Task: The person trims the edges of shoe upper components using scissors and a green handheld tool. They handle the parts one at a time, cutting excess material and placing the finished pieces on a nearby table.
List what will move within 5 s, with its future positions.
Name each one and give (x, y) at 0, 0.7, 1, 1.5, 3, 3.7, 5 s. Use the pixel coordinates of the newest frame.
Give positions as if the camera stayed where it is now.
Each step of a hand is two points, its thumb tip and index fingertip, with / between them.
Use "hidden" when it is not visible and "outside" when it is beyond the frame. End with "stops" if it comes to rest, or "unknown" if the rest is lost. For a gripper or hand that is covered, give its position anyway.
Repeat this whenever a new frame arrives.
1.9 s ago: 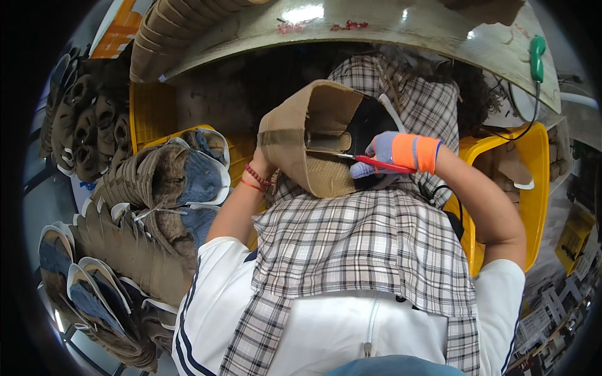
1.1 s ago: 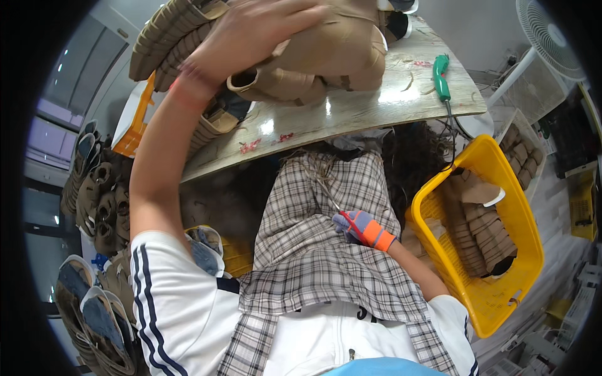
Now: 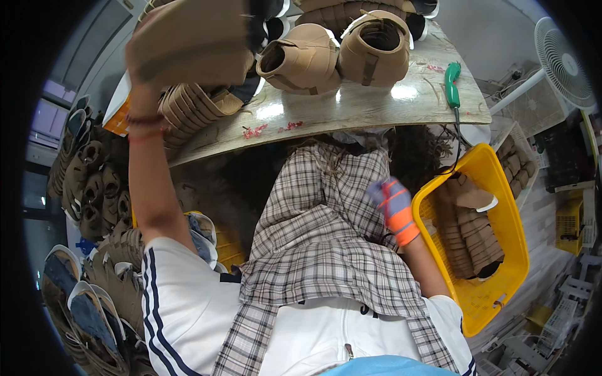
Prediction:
red-handled scissors: (384, 191) (436, 22) (382, 178) (323, 192) (300, 190) (310, 217) (315, 215)
tan shoe upper: (198, 42) (286, 211) (291, 208) (286, 207) (287, 209) (282, 216) (283, 220)
left hand: (173, 28)/(181, 6) (256, 208)/(258, 197) (258, 202)/(259, 198) (263, 201)/(261, 207) (264, 206)/(264, 192) (257, 236)/(261, 231) (263, 239)/(262, 226)
right hand: (373, 187)/(374, 187) (413, 40)/(413, 23) (381, 191)/(384, 177) (337, 199)/(332, 185) (313, 193)/(311, 180) (323, 220)/(320, 206) (325, 220)/(325, 207)

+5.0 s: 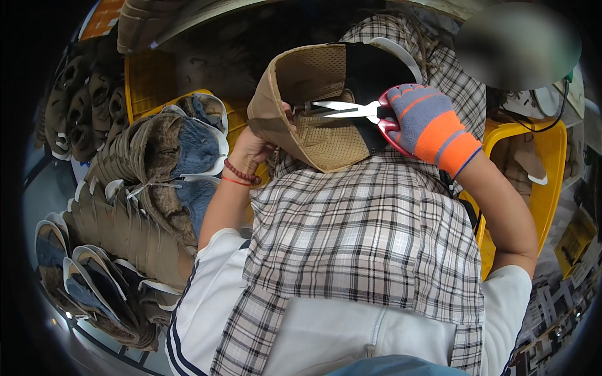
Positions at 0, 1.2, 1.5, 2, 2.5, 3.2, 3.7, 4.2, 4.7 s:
red-handled scissors: (374, 112) (369, 118) (357, 118) (385, 120) (363, 90) (360, 103) (390, 112) (431, 124) (432, 115)
tan shoe upper: (322, 105) (327, 108) (325, 108) (324, 102) (323, 99) (323, 96) (331, 97) hidden hidden
left hand: (290, 130)/(289, 111) (295, 132)/(301, 116) (291, 132)/(299, 118) (290, 121)/(291, 110) (295, 95)/(290, 77) (277, 88)/(281, 82) (276, 93)/(283, 86) unknown
right hand: (388, 123)/(391, 104) (372, 154)/(394, 112) (354, 154)/(381, 116) (381, 141)/(402, 124) (355, 100)/(389, 118) (378, 119)/(384, 118) (394, 111)/(407, 148) (441, 135)/(424, 145) (446, 128)/(422, 141)

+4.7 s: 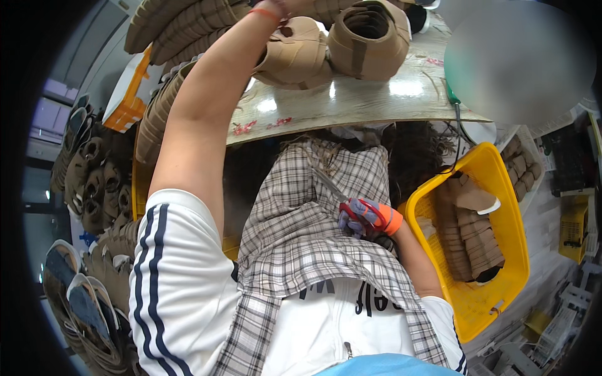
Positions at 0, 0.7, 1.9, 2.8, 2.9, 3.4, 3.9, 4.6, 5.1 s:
red-handled scissors: (344, 200) (383, 197) (327, 184) (307, 182) (300, 186) (320, 202) (324, 207) (309, 223) (312, 213)
tan shoe upper: hidden (178, 93) (282, 203) (285, 204) (283, 204) (284, 204) (281, 208) (284, 217) (285, 217)
left hand: outside (154, 100)/(154, 87) (263, 200)/(264, 195) (251, 199)/(261, 190) (249, 198)/(260, 188) (260, 219)/(259, 219) (254, 227)/(256, 226) (262, 231)/(264, 226) (260, 231)/(263, 229)
right hand: (354, 204)/(345, 221) (364, 199)/(369, 190) (340, 191)/(336, 178) (318, 186)/(317, 168) (316, 187)/(312, 171) (337, 209)/(332, 196) (339, 217)/(335, 201) (321, 229)/(316, 213) (320, 219)/(321, 206)

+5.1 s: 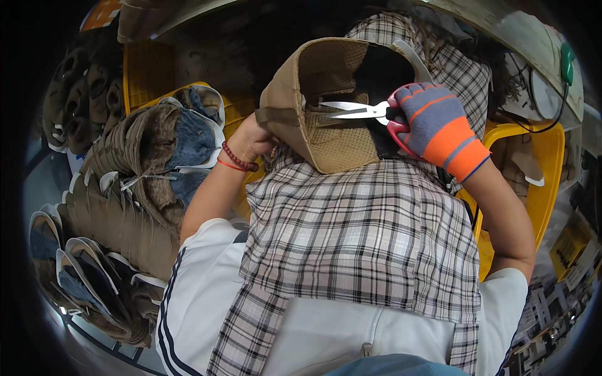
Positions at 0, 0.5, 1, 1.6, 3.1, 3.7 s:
red-handled scissors: (382, 112) (370, 112) (392, 107) (390, 116) (392, 117) (368, 87)
left hand: (293, 118)/(297, 114) (293, 117)/(296, 111) (293, 121)/(295, 109) (296, 124)/(297, 108) (286, 103)/(297, 97) (288, 77)/(289, 67)
right hand: (392, 123)/(396, 106) (385, 124)/(386, 102) (400, 123)/(408, 105) (395, 138)/(413, 119) (386, 139)/(413, 129) (373, 98)/(396, 120)

